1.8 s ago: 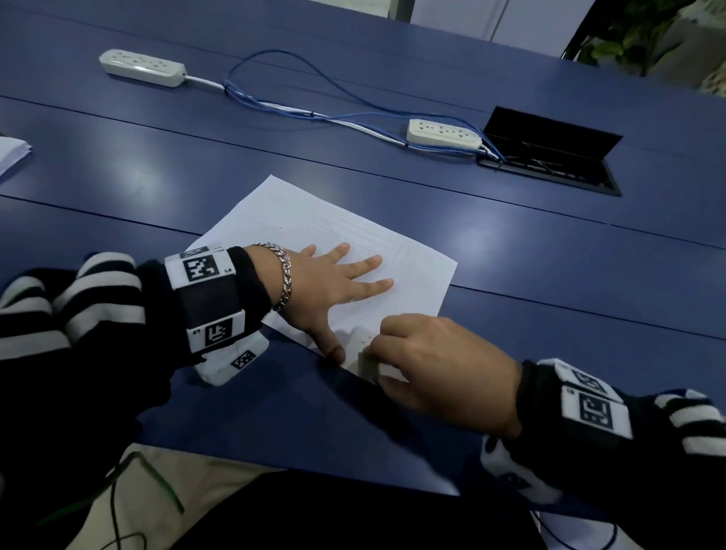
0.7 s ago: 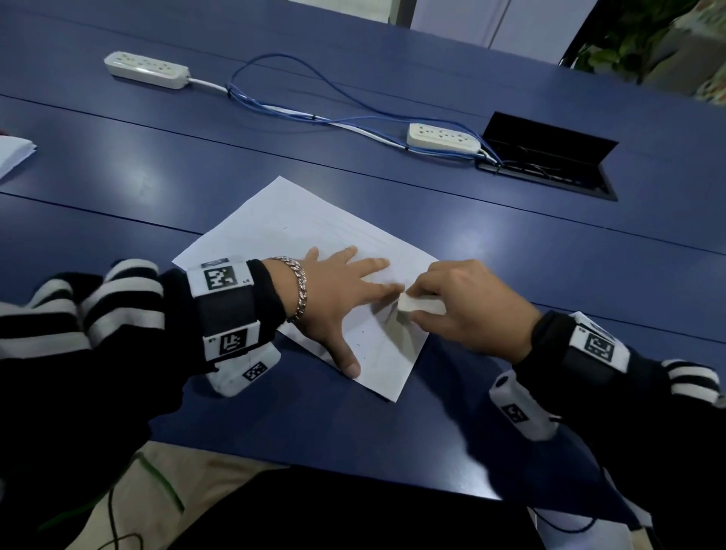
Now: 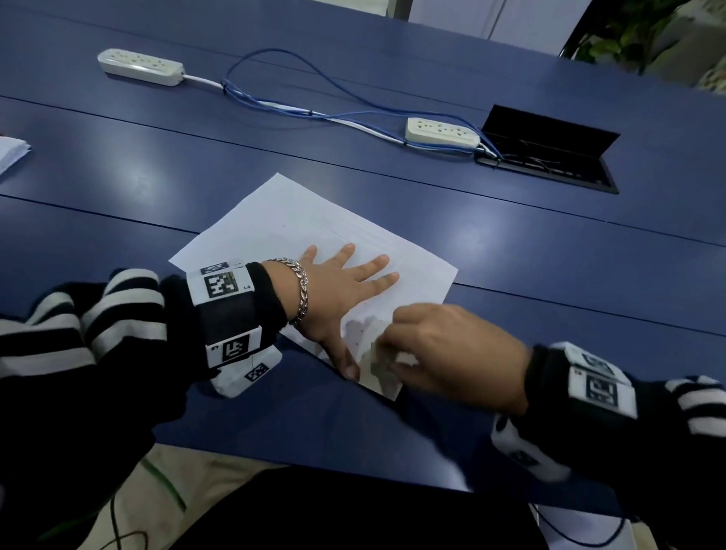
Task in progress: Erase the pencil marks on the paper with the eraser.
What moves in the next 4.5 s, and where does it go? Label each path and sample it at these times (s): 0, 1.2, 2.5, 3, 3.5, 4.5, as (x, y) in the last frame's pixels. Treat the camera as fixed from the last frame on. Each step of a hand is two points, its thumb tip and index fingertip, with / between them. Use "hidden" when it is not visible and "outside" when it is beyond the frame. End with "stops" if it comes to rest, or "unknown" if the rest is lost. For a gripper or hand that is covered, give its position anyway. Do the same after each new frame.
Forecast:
white sheet of paper: (322, 281) (322, 281) (311, 300) (316, 349) stops
white rectangular eraser: (396, 353) (413, 314) (440, 303) (447, 317) (435, 325) (404, 370)
left hand: (352, 380)/(393, 273) (352, 381)/(388, 268) (330, 348)/(311, 247) (392, 400)/(403, 285) (392, 415)/(397, 287) (389, 416)/(392, 282)
right hand: (387, 363)/(396, 363) (400, 321)/(417, 317) (425, 308)/(431, 300) (434, 327)/(433, 315) (430, 338)/(436, 330) (411, 380)/(418, 374)

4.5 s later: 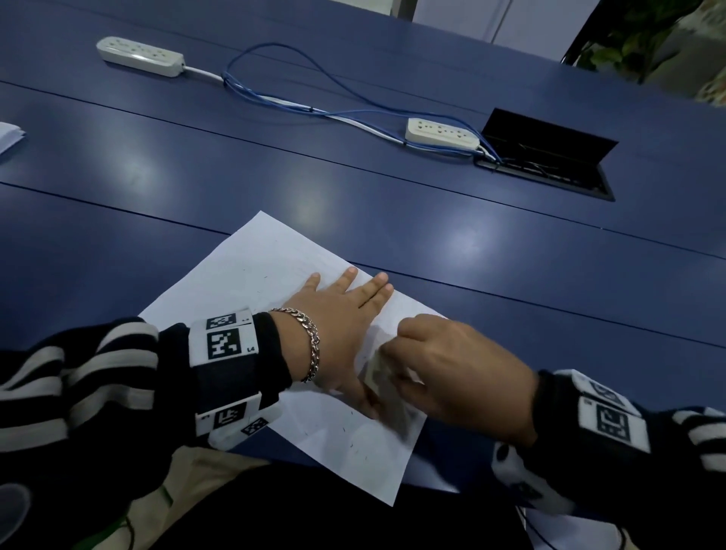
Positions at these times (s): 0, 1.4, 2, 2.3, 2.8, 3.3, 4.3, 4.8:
white sheet of paper: (309, 347) (281, 330) (292, 339) (292, 339) (292, 339) (292, 339) (292, 339) (285, 342)
white rectangular eraser: (397, 370) (417, 363) (362, 322) (363, 290) (356, 300) (352, 376) (362, 323) (379, 333)
left hand: (380, 415)/(387, 282) (303, 381)/(269, 255) (317, 400)/(327, 267) (314, 412)/(325, 266) (314, 412)/(324, 266) (314, 414)/(324, 267) (315, 414)/(327, 266) (323, 394)/(330, 262)
right hand: (403, 381)/(410, 374) (406, 373)/(402, 360) (348, 338)/(353, 326) (351, 302)/(361, 295) (346, 308)/(354, 303) (337, 384)/(346, 378) (348, 343)/(347, 329) (368, 349)/(360, 334)

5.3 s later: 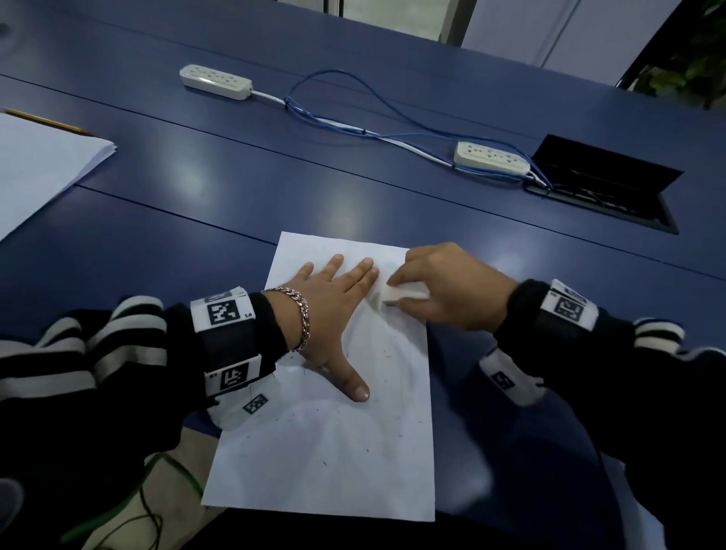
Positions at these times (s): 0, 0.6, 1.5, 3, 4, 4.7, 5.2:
white rectangular eraser: (405, 293) (404, 310) (411, 305) (422, 278) (450, 284) (439, 282) (429, 295)
left hand: (365, 398)/(374, 266) (365, 399)/(373, 266) (367, 400)/(374, 266) (372, 367)/(396, 257) (370, 370)/(410, 264) stops
right hand: (395, 307)/(394, 295) (394, 325)/(392, 313) (402, 315)/(399, 304) (414, 288)/(415, 277) (437, 291)/(440, 281) (432, 293)/(429, 283) (421, 306)/(426, 300)

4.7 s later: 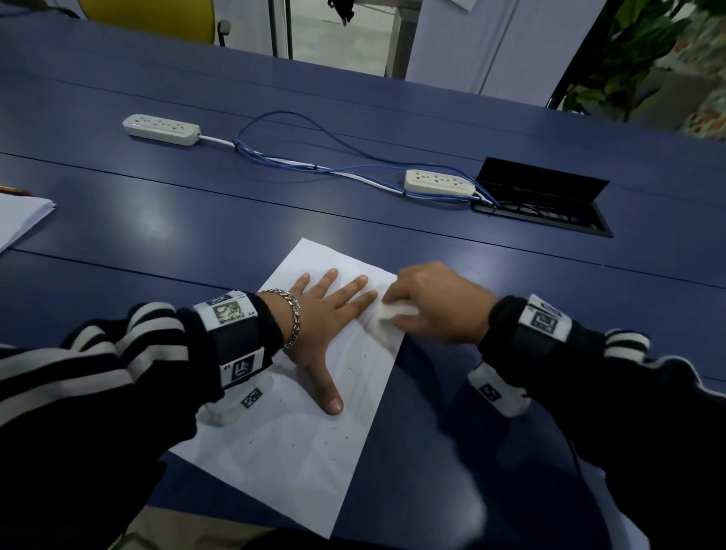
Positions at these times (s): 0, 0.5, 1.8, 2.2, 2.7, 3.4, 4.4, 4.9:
white rectangular eraser: (397, 310) (388, 325) (395, 313) (395, 350) (392, 311) (387, 332) (382, 371) (402, 355)
left hand: (333, 412)/(370, 289) (333, 411)/(370, 288) (325, 419)/(370, 293) (328, 413)/(373, 293) (329, 415)/(361, 293) (329, 417)/(368, 295) (329, 416)/(368, 294) (339, 439)/(376, 311)
right hand: (391, 322)/(389, 312) (381, 337)/(386, 330) (398, 324)/(396, 315) (388, 359)/(379, 344) (379, 321)/(382, 307) (376, 341)/(380, 331) (375, 382)/(381, 374) (392, 363)/(388, 350)

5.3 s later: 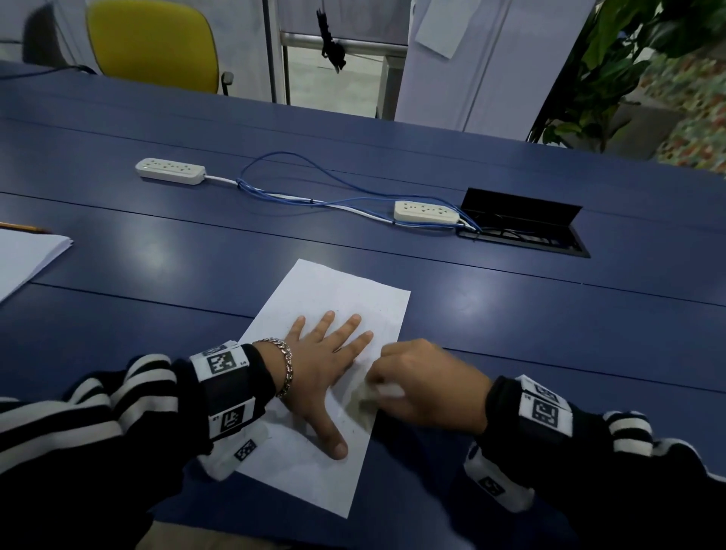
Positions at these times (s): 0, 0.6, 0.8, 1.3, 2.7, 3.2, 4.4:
white rectangular eraser: (383, 390) (388, 369) (387, 390) (372, 367) (391, 398) (377, 454) (404, 369)
left hand: (337, 456)/(367, 331) (338, 455)/(367, 331) (336, 455)/(368, 328) (328, 459)/(350, 334) (348, 499)/(367, 350) (347, 503)/(365, 348) (347, 470)/(369, 335)
right hand: (372, 396)/(377, 389) (375, 381)/(381, 373) (374, 400)/(378, 388) (363, 375)/(365, 356) (384, 409)/(390, 398) (374, 464)/(382, 455) (398, 382)/(407, 376)

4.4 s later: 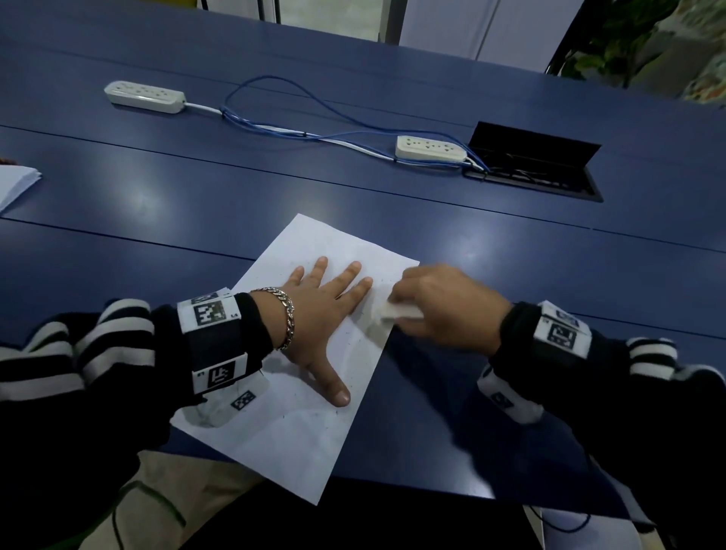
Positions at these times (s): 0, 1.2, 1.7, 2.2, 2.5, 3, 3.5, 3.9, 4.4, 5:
white rectangular eraser: (402, 310) (407, 283) (393, 312) (397, 312) (388, 335) (433, 270) (400, 324) (401, 326) (419, 290) (392, 320)
left hand: (342, 405)/(366, 277) (360, 378)/(379, 263) (362, 379)/(378, 262) (360, 381)/(376, 262) (359, 380)/(376, 261) (368, 369)/(380, 258) (376, 365)/(396, 262) stops
right hand: (395, 322)/(405, 317) (392, 292)/(396, 279) (388, 320)/(397, 316) (390, 321)/(395, 319) (389, 340)/(396, 341) (418, 273)/(416, 270) (397, 331)/(402, 333) (401, 334)/(405, 336) (406, 300)/(413, 298) (390, 324)/(398, 326)

